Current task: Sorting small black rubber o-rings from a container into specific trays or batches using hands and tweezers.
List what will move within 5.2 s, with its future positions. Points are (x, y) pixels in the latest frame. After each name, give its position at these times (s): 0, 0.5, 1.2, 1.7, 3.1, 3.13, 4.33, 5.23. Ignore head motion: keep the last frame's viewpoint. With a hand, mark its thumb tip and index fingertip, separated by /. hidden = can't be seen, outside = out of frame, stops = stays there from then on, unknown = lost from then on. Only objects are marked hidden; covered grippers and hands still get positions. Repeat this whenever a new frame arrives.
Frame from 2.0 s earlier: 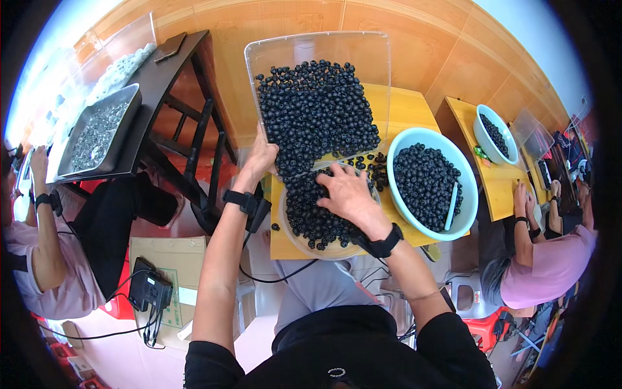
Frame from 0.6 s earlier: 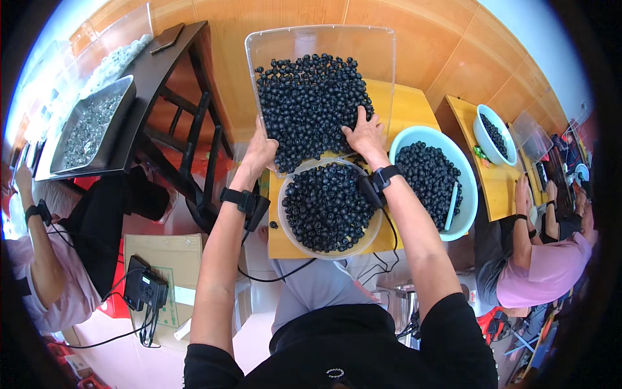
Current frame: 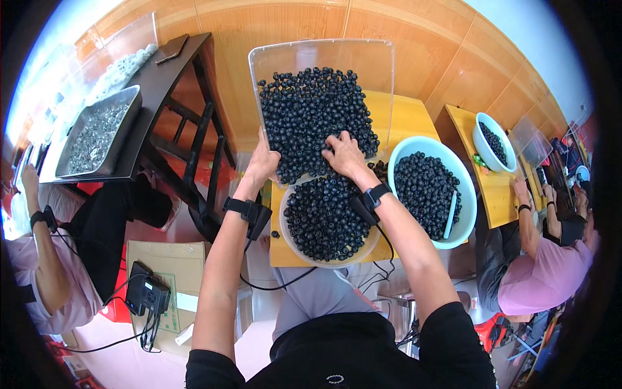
single black rubber ring: (275, 234) (275, 234) (275, 234) (275, 234) (275, 234) (275, 234) (279, 221) hidden
left hand: (273, 155)/(264, 120) (276, 156)/(270, 124) (273, 154)/(270, 120) (269, 129)/(276, 113) (271, 104)/(271, 114) (272, 99)/(273, 112) (278, 225)/(276, 217) (282, 249)/(278, 230)
right hand: (325, 154)/(329, 144) (332, 204)/(325, 189) (380, 127)/(384, 127) (385, 117)/(387, 121) (382, 108)/(387, 111) (383, 108)/(389, 111) (370, 275)/(368, 271) (379, 241)/(376, 234)

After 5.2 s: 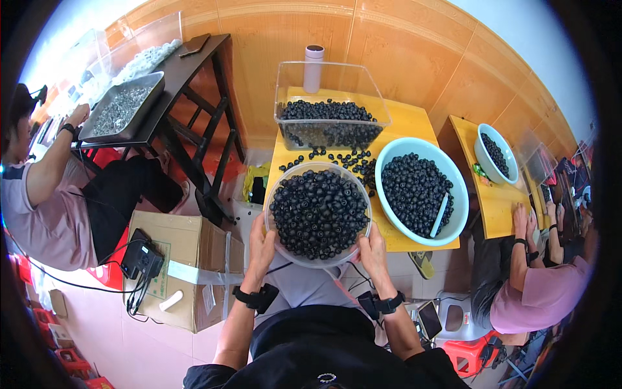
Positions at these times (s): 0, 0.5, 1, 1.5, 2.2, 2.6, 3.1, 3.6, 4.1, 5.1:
round clear plastic bowl: (318, 214) (303, 221) stops
left hand: (271, 232)/(270, 213) (263, 240)/(261, 222) (264, 241)/(260, 223) (248, 198)/(240, 184) (293, 180)/(291, 155) (291, 187)/(295, 162) (295, 183)/(295, 160) (295, 182)/(295, 159) (251, 179)/(251, 160) (226, 259)/(230, 254)
right hand: (364, 233)/(362, 227) (350, 233)/(345, 230) (387, 208)/(389, 199) (364, 168)/(379, 156) (355, 164)/(363, 155) (345, 180)/(348, 166) (364, 158)/(380, 148) (358, 173)/(364, 164) (347, 209)/(352, 182) (352, 194)/(354, 188)

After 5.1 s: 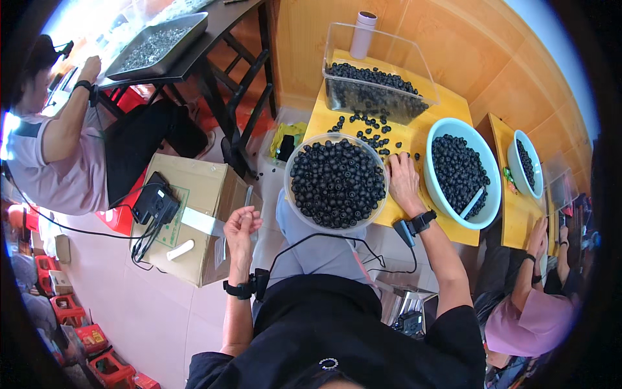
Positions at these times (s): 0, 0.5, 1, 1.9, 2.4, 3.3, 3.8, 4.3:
left hand: (247, 212)/(252, 207) (255, 230)/(259, 226) (270, 220)/(273, 214) (287, 184)/(285, 167) (291, 181)/(295, 167) (291, 188)/(299, 183) (290, 195)/(296, 184) (291, 199)/(292, 185)
right hand: (387, 167)/(390, 161) (388, 166)/(391, 165) (394, 154)/(398, 155) (319, 145)/(323, 150) (404, 139)/(400, 132) (389, 167)/(406, 148) (392, 149)/(412, 135) (377, 157)/(380, 146)

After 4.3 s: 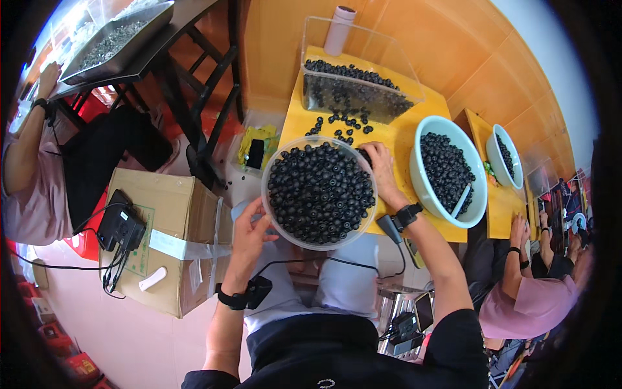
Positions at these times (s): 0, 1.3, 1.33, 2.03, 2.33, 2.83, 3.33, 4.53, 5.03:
round clear plastic bowl: (320, 193) (320, 193) (321, 193) (316, 192) (319, 194) (318, 194) (320, 193) (344, 209) (362, 205)
left hand: (271, 214)/(271, 198) (268, 208)/(269, 193) (268, 209)/(269, 194) (266, 214)/(264, 198) (265, 215)/(265, 199) (266, 215)/(265, 199) (266, 215)/(265, 199) (294, 220)/(290, 187) (317, 208)/(318, 180)
right hand: (360, 160)/(362, 148) (382, 148)/(380, 157) (379, 148)/(378, 157) (353, 173)/(362, 158) (375, 194)/(398, 167) (373, 190)/(384, 170) (376, 182)/(383, 177) (372, 157)/(375, 173) (347, 161)/(358, 161)

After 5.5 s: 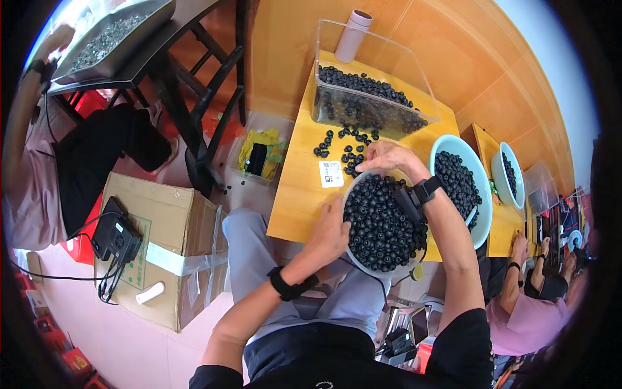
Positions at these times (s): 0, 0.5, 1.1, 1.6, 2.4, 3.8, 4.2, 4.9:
handful of black rubber rings: hidden hidden hidden hidden (338, 155) (350, 148) (388, 181) hidden
left hand: (341, 224)/(334, 193) (331, 183)/(308, 130) (339, 194)/(322, 130) (343, 190)/(324, 129) (331, 185)/(318, 128) (345, 166)/(341, 148) (382, 199)/(383, 186) (327, 188)/(316, 149)
right hand: (359, 170)/(371, 163) (380, 164)/(386, 155) (363, 170)/(371, 166) (388, 154)/(387, 145) (367, 171)/(362, 140) (354, 163)/(347, 142) (394, 195)/(383, 174) (359, 171)/(353, 144)

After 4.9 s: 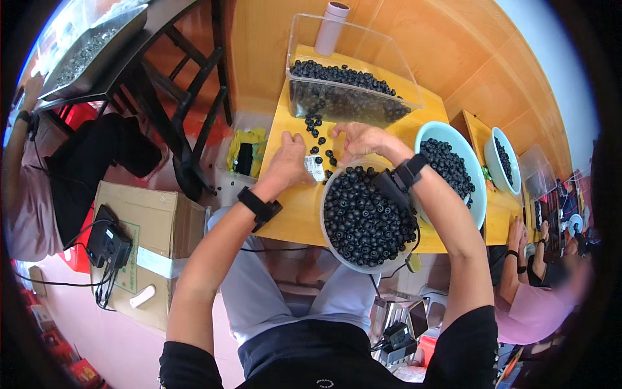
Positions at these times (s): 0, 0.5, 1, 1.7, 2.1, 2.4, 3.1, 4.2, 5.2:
handful of black rubber rings: (325, 156) (323, 157) (323, 151) (334, 144) (366, 195) hidden hidden hidden hidden
handful of black rubber rings: hidden hidden hidden hidden (317, 129) (317, 129) (317, 129) (327, 139) hidden
left hand: (310, 183)/(296, 144) (322, 181)/(310, 148) (325, 164)/(316, 143) (338, 162)/(336, 140) (368, 206)/(371, 185) (312, 163)/(300, 137) (318, 159)/(303, 126) (321, 154)/(321, 142) (262, 185)/(262, 174)
right hand: (342, 164)/(335, 137) (327, 174)/(321, 144) (325, 165)/(322, 144) (338, 155)/(339, 146) (378, 206)/(371, 189) (362, 159)/(356, 144) (338, 142)/(326, 123) (329, 156)/(326, 146) (422, 232)/(426, 214)

